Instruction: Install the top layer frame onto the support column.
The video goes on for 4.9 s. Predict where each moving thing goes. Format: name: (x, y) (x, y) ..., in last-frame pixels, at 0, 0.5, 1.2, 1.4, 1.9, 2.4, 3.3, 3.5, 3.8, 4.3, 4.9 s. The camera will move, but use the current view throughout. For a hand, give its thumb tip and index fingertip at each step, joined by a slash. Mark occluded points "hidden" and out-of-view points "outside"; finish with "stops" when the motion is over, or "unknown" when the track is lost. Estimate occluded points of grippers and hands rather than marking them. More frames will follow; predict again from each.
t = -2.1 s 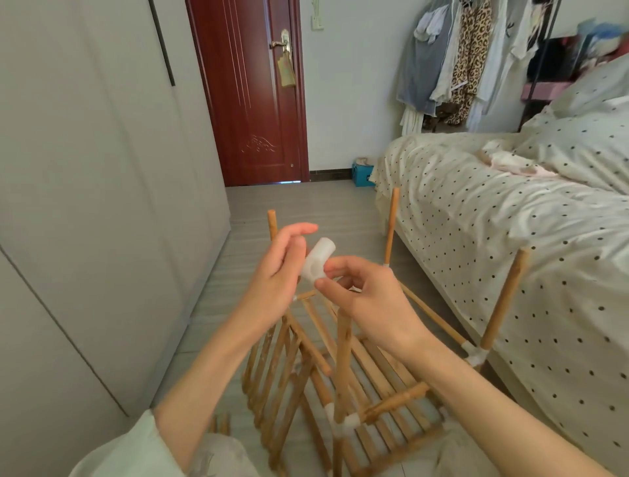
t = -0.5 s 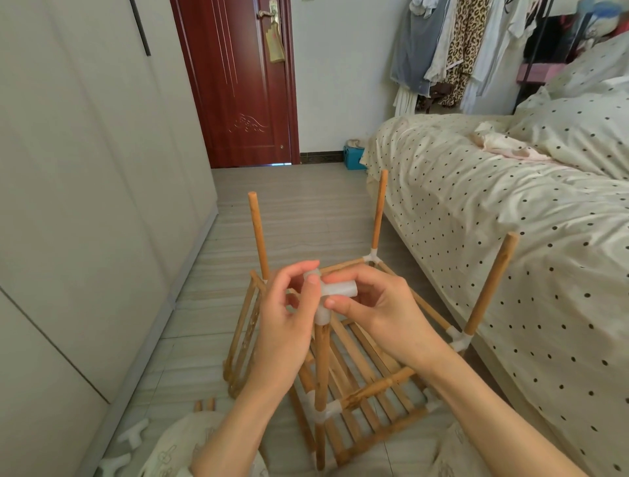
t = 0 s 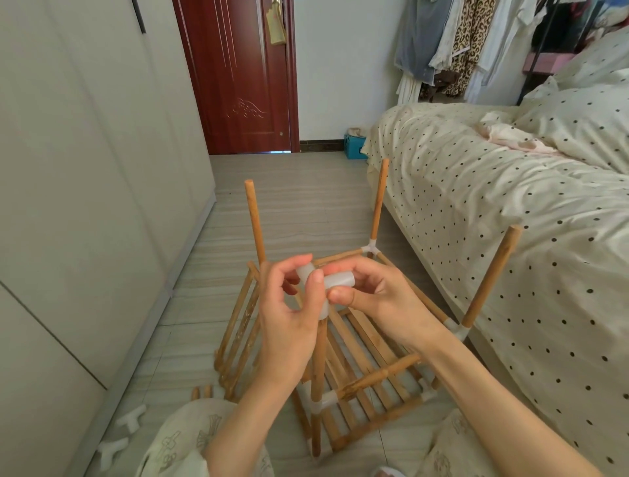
white three-way plastic connector: (322, 285) (328, 287) hidden hidden hidden (318, 289) (338, 281) (335, 282) (341, 282) (339, 281) (329, 286)
round wooden rod: (196, 393) (196, 393) (196, 393) (158, 429) (161, 412) (143, 227) (471, 256) (464, 255) (446, 248) stops
left hand: (318, 269)/(312, 256) (305, 268)/(319, 253) (171, 420)/(176, 412) (191, 455)/(189, 454) (189, 438)/(184, 443) (170, 277)/(159, 254) (350, 284)/(350, 276) (351, 284)/(350, 280) (355, 284)/(350, 280) (362, 286)/(348, 279) (283, 286)/(280, 269)
right hand: (331, 292)/(319, 273) (347, 291)/(368, 278) (209, 363)/(204, 370) (216, 382)/(211, 392) (219, 389)/(214, 401) (164, 218)/(170, 252) (523, 223)/(494, 244) (511, 224)/(485, 243) (477, 215)/(460, 240) (459, 216)/(448, 236) (362, 298)/(352, 308)

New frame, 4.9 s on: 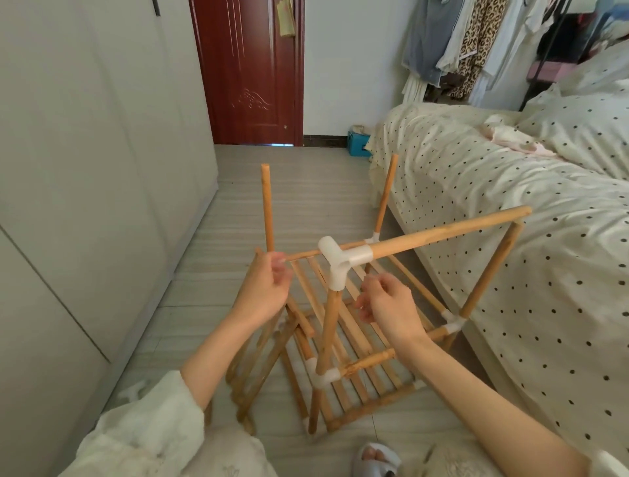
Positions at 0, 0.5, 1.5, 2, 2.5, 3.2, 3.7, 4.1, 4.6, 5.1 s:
white three-way plastic connector: (340, 260) (340, 260) (340, 260) (340, 260) (345, 254) (234, 241) (221, 240) stops
slatted wooden shelf panel: (265, 349) (265, 313) (192, 228) (319, 28) (452, 69) (357, 105) (340, 144) (338, 135) (345, 95) (344, 75)
wooden rack with upright posts: (354, 315) (354, 315) (354, 315) (354, 315) (365, 311) (331, 310) stops
left hand: (292, 264)/(289, 249) (292, 349)/(286, 336) (271, 262)/(272, 248) (334, 202)/(363, 173) (351, 254)/(358, 238) (243, 249)/(245, 239) (195, 194)/(184, 196) (215, 160)/(242, 190) (218, 164)/(233, 170) (235, 132)/(234, 142)
right hand: (368, 278)/(357, 286) (339, 308)/(330, 312) (369, 272)/(355, 296) (436, 74)/(407, 113) (530, 99)/(498, 128) (456, 110)/(440, 139) (437, 148)/(428, 173) (435, 145)/(427, 168) (442, 112)/(428, 144) (458, 89)/(444, 114)

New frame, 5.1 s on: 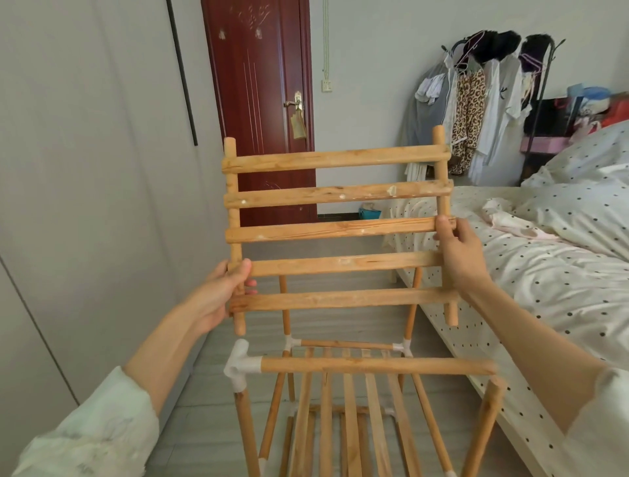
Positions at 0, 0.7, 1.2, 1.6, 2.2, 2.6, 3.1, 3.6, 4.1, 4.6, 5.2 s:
slatted wooden shelf panel: (339, 229) (356, 285) (353, 291) (357, 279) (356, 282) (379, 282) (366, 294) (367, 297) (361, 305) (363, 293) (365, 299)
left hand: (253, 260)/(252, 267) (275, 288)/(276, 272) (249, 299)/(250, 288) (262, 301)/(274, 297) (259, 279)/(258, 263) (239, 306)/(253, 311) (232, 324)/(249, 329) (230, 323)/(255, 309) (242, 317)/(264, 304) (228, 322)/(246, 314) (224, 322)/(243, 311)
right hand: (441, 213)/(434, 229) (364, 239)/(348, 271) (320, 293)/(303, 281) (309, 324)/(295, 305) (292, 311)/(289, 289) (306, 295)/(311, 285) (300, 312)/(303, 300) (294, 317)/(303, 300) (286, 311)/(311, 326) (278, 305)/(313, 315) (279, 307)/(314, 316)

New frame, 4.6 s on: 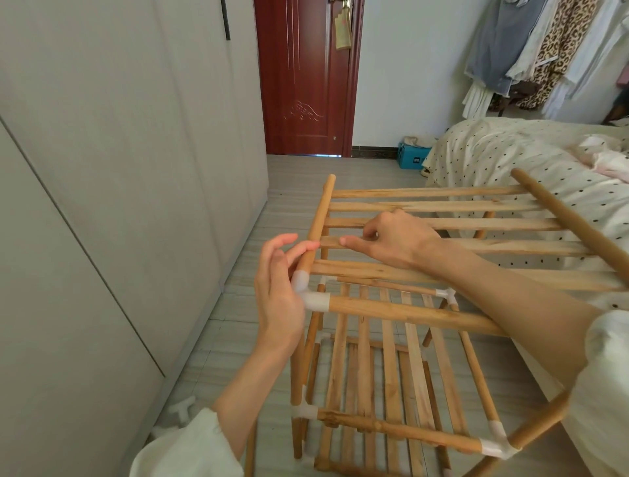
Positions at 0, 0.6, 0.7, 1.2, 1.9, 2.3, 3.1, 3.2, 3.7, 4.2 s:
white three-way plastic connector: (309, 296) (309, 299) (306, 299) (312, 300) (308, 300) (313, 298) (324, 300) (324, 300) (319, 296) (316, 293)
slatted wooden shelf panel: (447, 231) (451, 238) (450, 238) (451, 237) (439, 236) (439, 234) (438, 238) (441, 241) (438, 239) (435, 237)
left hand: (283, 248)/(304, 241) (281, 247)/(302, 236) (274, 249)/(297, 239) (288, 247)/(298, 227) (275, 255)/(299, 240) (289, 254)/(318, 244) (303, 242)/(328, 238) (296, 242)/(319, 237) (301, 242)/(322, 232) (299, 250)/(326, 243)
right hand: (337, 234)/(377, 251) (337, 238)/(378, 252) (336, 239)/(375, 254) (339, 241)/(375, 256) (333, 242)/(368, 257) (337, 241)/(374, 254) (334, 235)/(356, 250) stops

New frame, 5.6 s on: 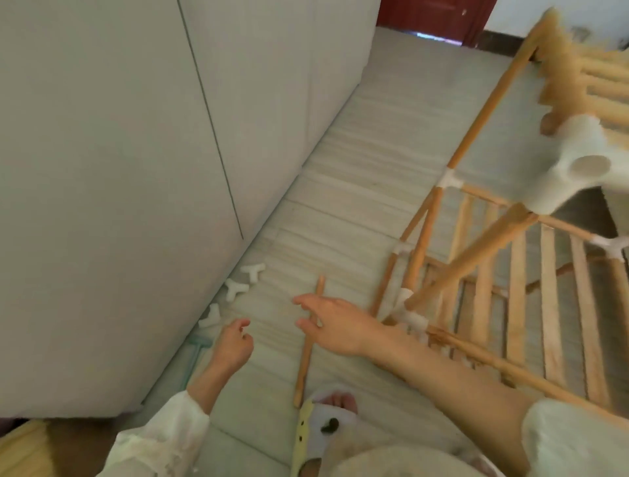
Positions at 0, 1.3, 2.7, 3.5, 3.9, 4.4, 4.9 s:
left hand: (244, 337)/(246, 323) outside outside outside outside outside outside
right hand: (294, 315)/(289, 293) outside outside outside outside outside unknown

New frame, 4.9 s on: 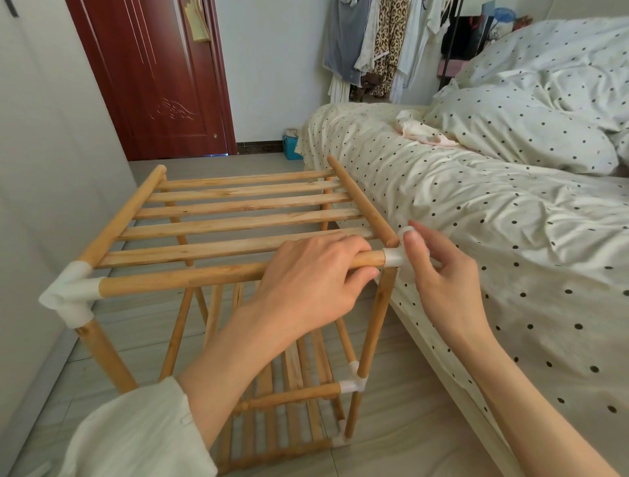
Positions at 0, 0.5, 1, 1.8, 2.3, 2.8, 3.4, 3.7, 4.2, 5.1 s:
round wooden rod: (244, 272) (231, 270) (227, 263) (219, 270) (213, 271) (205, 272) (142, 245) (87, 219) (75, 216) (75, 216)
slatted wooden shelf panel: (244, 210) (244, 210) (244, 210) (235, 211) (233, 208) (231, 208) (224, 193) (206, 187) (191, 186) (192, 183)
white three-way plastic connector: (400, 254) (389, 252) (381, 241) (376, 259) (371, 262) (363, 265) (288, 265) (204, 256) (161, 258) (186, 245)
wooden rack with upright posts: (280, 359) (280, 359) (280, 359) (280, 359) (280, 359) (280, 359) (242, 338) (217, 322) (190, 325) (190, 325)
left hand: (381, 259)/(376, 246) (396, 258)/(377, 245) (381, 247)/(361, 236) (372, 264)/(361, 264) (366, 263)/(349, 262) (358, 262)/(341, 261) (274, 263)/(279, 255) (186, 251)/(199, 240) (160, 276)/(173, 255) (182, 269)/(207, 261)
right hand: (414, 227)/(391, 230) (414, 228)/(386, 221) (372, 289)/(356, 277) (353, 219)/(349, 232) (348, 217)/(348, 231) (344, 218)/(343, 230) (296, 220)/(299, 228) (238, 221)/(241, 227) (205, 220)/(213, 228) (225, 208)/(226, 213)

